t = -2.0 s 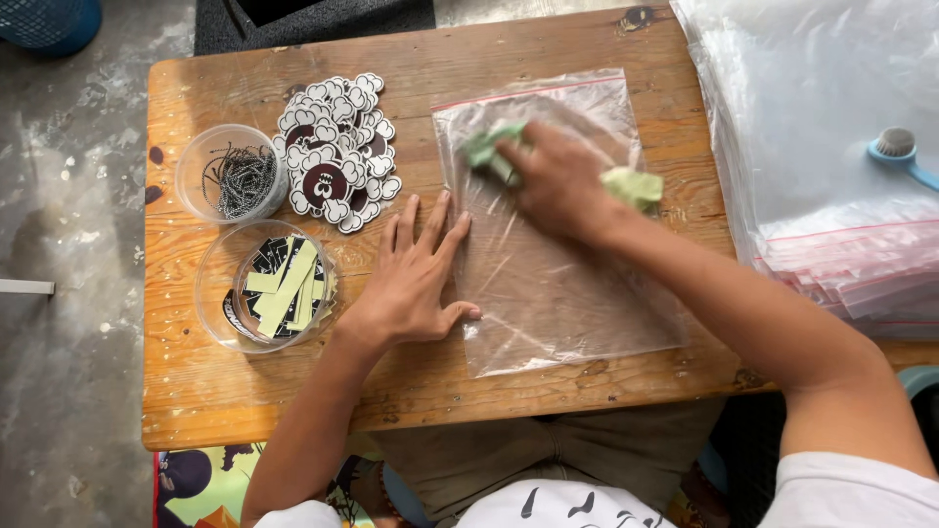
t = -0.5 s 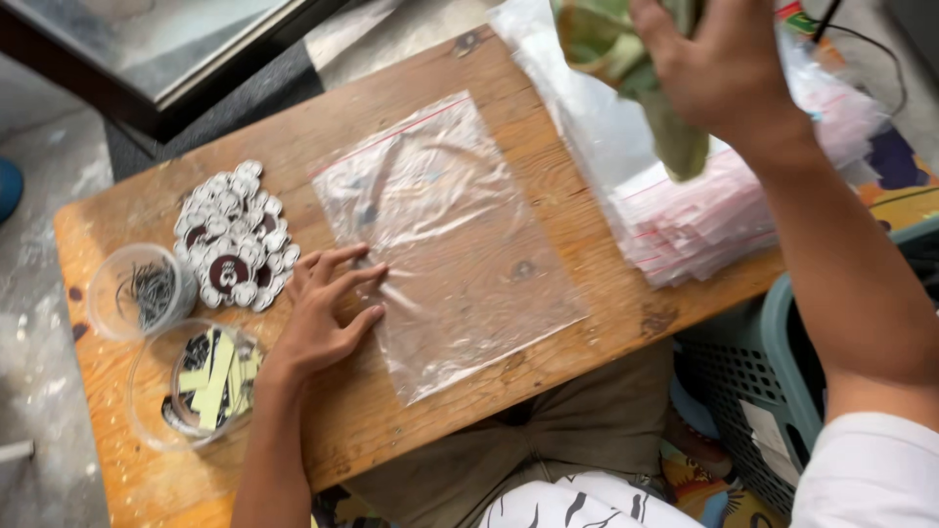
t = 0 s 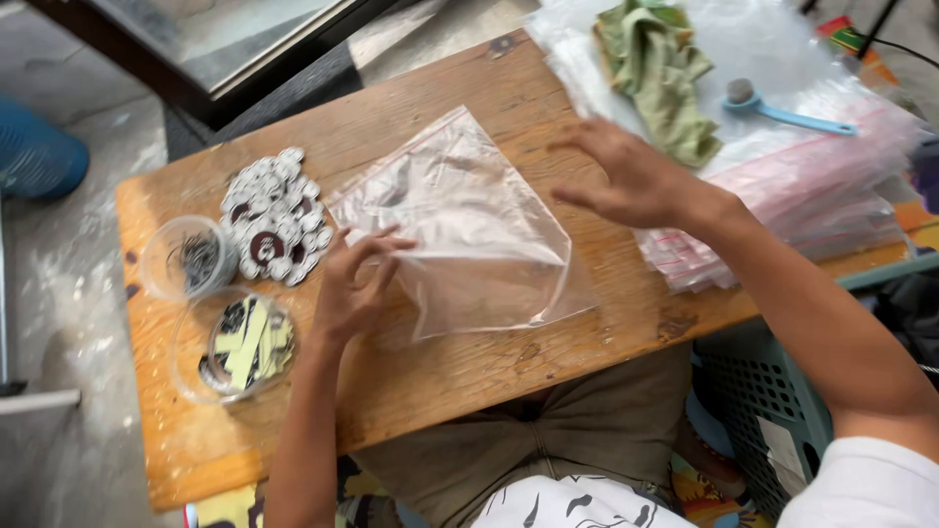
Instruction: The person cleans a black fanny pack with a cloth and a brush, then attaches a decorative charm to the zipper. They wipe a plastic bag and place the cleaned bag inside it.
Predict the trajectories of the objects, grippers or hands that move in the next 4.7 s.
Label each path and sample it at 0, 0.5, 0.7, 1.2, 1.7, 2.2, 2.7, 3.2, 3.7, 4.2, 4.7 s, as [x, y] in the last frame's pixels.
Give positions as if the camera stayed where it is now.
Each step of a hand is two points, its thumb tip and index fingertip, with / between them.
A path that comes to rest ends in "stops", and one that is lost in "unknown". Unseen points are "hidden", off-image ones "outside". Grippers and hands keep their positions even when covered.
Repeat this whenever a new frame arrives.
clear plastic zip bag: [458, 235] [426, 187] [447, 207] [461, 199] [458, 189] [465, 176] stops
left hand: [399, 259]/[399, 257] [339, 211]/[357, 211] [317, 211]/[339, 205] [468, 323]/[463, 302] [470, 301]/[462, 282] [414, 307]/[417, 273] [469, 326]/[445, 292] [743, 353]/[729, 331] [882, 325]/[930, 266] outside outside
right hand: [558, 189]/[550, 142] [532, 215]/[533, 213] [548, 202]/[550, 198] [542, 216]/[554, 193] [520, 264]/[514, 261] [579, 247]/[556, 211] [591, 305]/[583, 259] outside outside outside outside

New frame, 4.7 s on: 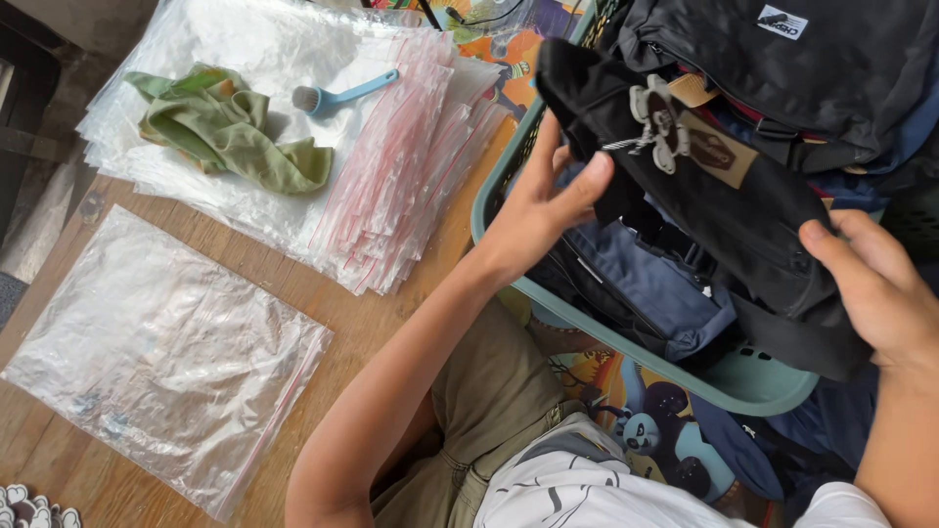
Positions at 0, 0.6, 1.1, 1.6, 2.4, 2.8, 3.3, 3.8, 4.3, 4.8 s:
clear plastic zip bag: [170, 358] [170, 358] [170, 358] [170, 358] [170, 358] [174, 345] [141, 340] [116, 343] [145, 351] [138, 354]
black fanny pack with skull charm: [697, 198] [289, 305] [195, 427] [205, 435] [246, 406] [326, 342] [376, 359] [358, 378] [255, 408] [223, 343]
left hand: [602, 163]/[561, 100] [225, 325]/[148, 295] [124, 438]/[55, 422] [159, 449]/[79, 437] [94, 477]/[108, 425] [257, 437]/[230, 438] [168, 399]/[176, 414] [173, 389]/[175, 399] [185, 402]/[187, 415] [230, 478]/[179, 434]
right hand: [802, 227]/[791, 231] [406, 328]/[388, 276] [267, 378]/[252, 395] [245, 464]/[249, 425] [269, 431]/[269, 395] [351, 355]/[343, 330] [408, 364]/[394, 336] [368, 386]/[364, 359] [251, 414]/[260, 392] [264, 337]/[267, 329]

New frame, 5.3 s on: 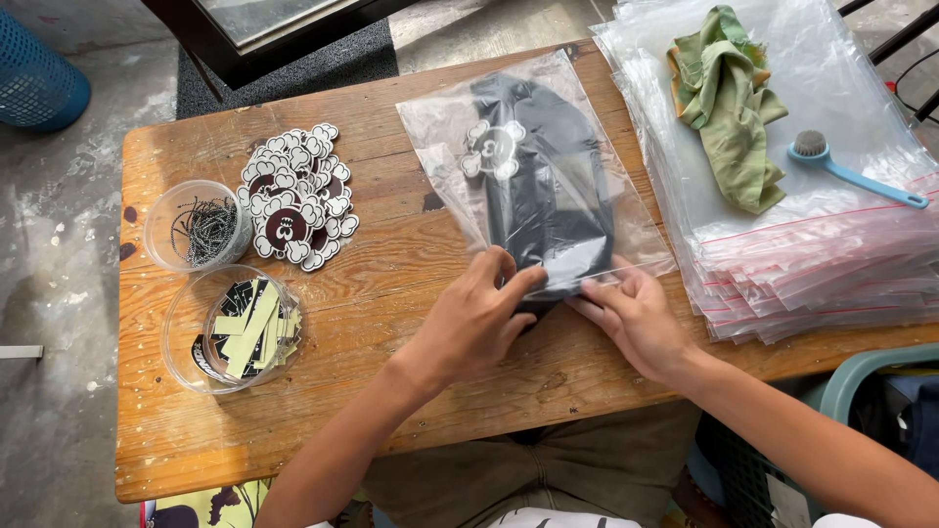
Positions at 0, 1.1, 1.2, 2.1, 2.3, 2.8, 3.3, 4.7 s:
clear plastic zip bag: [531, 179] [527, 181] [526, 181] [519, 184] [518, 188] [522, 185] [524, 190] [522, 198]
left hand: [530, 322]/[544, 272] [498, 335]/[481, 300] [485, 342]/[486, 298] [494, 299]/[473, 298] [508, 310]/[479, 299] [496, 295]/[485, 294] [492, 335]/[493, 304] [498, 331]/[483, 323]
right hand: [580, 282]/[577, 251] [584, 288]/[610, 256] [587, 286]/[612, 256] [558, 293]/[608, 263] [581, 277]/[608, 268] [609, 268]/[610, 263] [608, 269]/[606, 274] [575, 312]/[602, 296]

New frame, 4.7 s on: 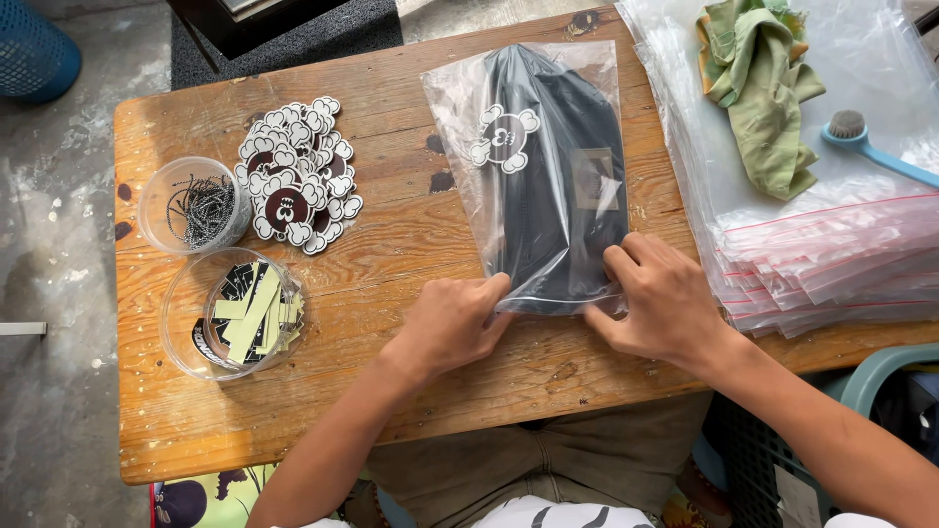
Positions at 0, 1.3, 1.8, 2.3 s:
black fanny pack with skull charm: [555, 179] [548, 173] [517, 180] [517, 180]
left hand: [508, 318]/[493, 308] [508, 312]/[488, 300] [450, 342]/[417, 338] [131, 379]/[171, 372]
right hand: [590, 298]/[619, 282] [626, 288]/[627, 277] [594, 324]/[594, 283] [275, 357]/[270, 342]

